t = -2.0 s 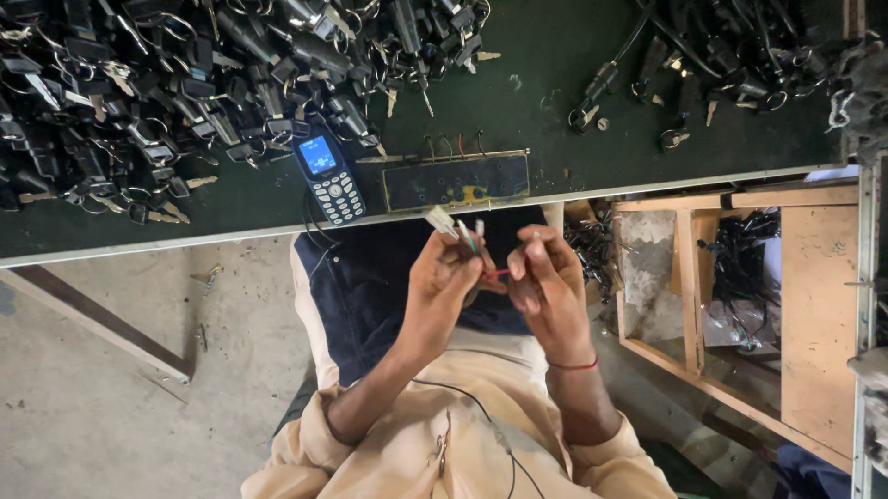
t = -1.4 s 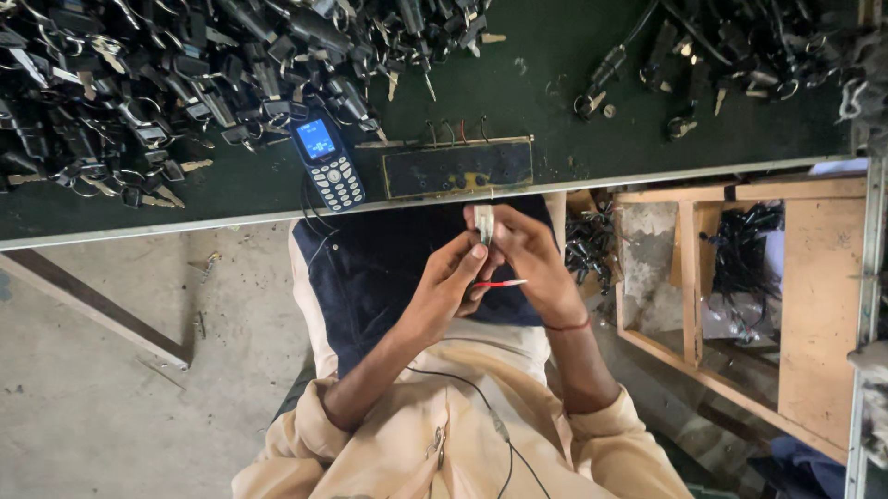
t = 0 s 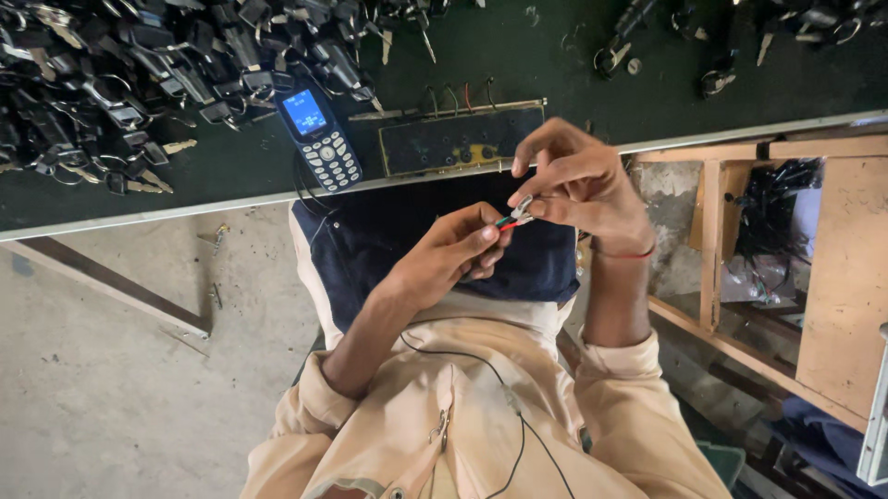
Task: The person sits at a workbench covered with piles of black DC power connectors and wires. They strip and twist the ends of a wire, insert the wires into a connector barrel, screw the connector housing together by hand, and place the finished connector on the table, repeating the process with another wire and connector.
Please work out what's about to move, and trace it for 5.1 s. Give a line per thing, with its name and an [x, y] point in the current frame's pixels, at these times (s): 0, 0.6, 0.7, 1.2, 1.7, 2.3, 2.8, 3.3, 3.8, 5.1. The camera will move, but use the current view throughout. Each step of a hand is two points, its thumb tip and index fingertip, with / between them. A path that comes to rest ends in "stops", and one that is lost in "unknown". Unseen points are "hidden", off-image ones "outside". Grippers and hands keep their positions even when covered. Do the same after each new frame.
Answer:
black ignition switch with cable and colored wires: [499, 229] [464, 224] [466, 221] [473, 254] [471, 251] [474, 248] [476, 245] [464, 206] [472, 245] [469, 244]
left hand: [494, 228]/[498, 242] [466, 196]/[474, 193] [471, 196]/[478, 187] [482, 206]/[486, 207] [478, 204]/[482, 204] [480, 204]/[484, 200] [479, 199]/[483, 204] [466, 185]/[462, 182] [463, 197]/[452, 211] [462, 190]/[456, 199]
right hand: [533, 214]/[524, 192] [520, 231]/[513, 219] [531, 190]/[514, 197] [508, 187]/[497, 195] [507, 177]/[498, 188] [506, 181]/[498, 191] [505, 174]/[495, 183] [472, 184]/[465, 192] [482, 182]/[477, 186] [484, 180]/[477, 186]

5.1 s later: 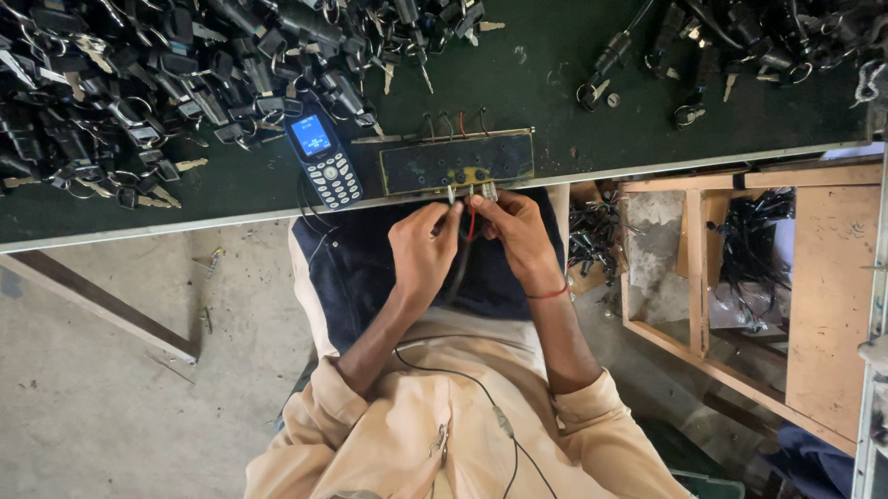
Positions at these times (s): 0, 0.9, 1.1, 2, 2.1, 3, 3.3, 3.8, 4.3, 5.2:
black ignition switch with cable and colored wires: [463, 259] [456, 263] [446, 268] [413, 251] [410, 255] [435, 247] [431, 244] stops
black-headed keys on a ring: hidden hidden hidden [507, 272] [516, 280] [684, 222] [603, 211] [554, 220] [552, 223] [556, 207]
left hand: [456, 207]/[451, 216] [447, 202]/[447, 216] [447, 203]/[450, 218] [495, 301]/[504, 269] [500, 298]/[512, 260] [527, 282]/[531, 249] [520, 273]/[523, 242] [511, 269]/[509, 239] [512, 276]/[514, 244] [515, 272]/[520, 239]
right hand: [478, 200]/[471, 205] [490, 235]/[471, 224] [445, 259]/[429, 247] [503, 286]/[499, 275] [512, 283]/[516, 284] [676, 231]/[670, 206] [603, 226]/[583, 219] [549, 232]/[538, 216] [553, 234]/[538, 228] [570, 219]/[551, 221]

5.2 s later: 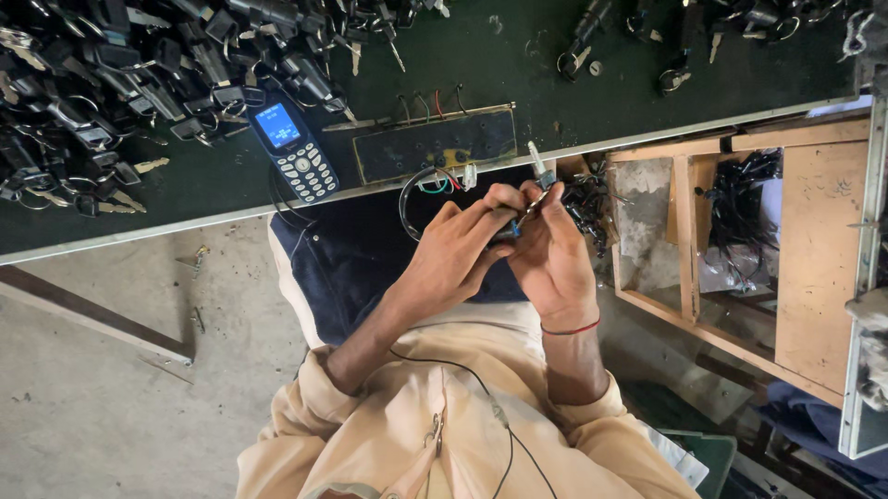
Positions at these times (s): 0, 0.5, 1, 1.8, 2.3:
black ignition switch with cable and colored wires: [412, 230] [410, 228] [404, 224] [585, 340] hidden
black-headed keys on a ring: [542, 184] [547, 197] [513, 213] [756, 175] hidden
left hand: [505, 254]/[509, 220] [498, 250]/[499, 216] [491, 245]/[493, 212] [552, 382]/[587, 346] unknown
right hand: [558, 195]/[539, 199] [553, 214]/[525, 204] [512, 213]/[493, 196] [752, 189]/[701, 210] [681, 175]/[649, 200]

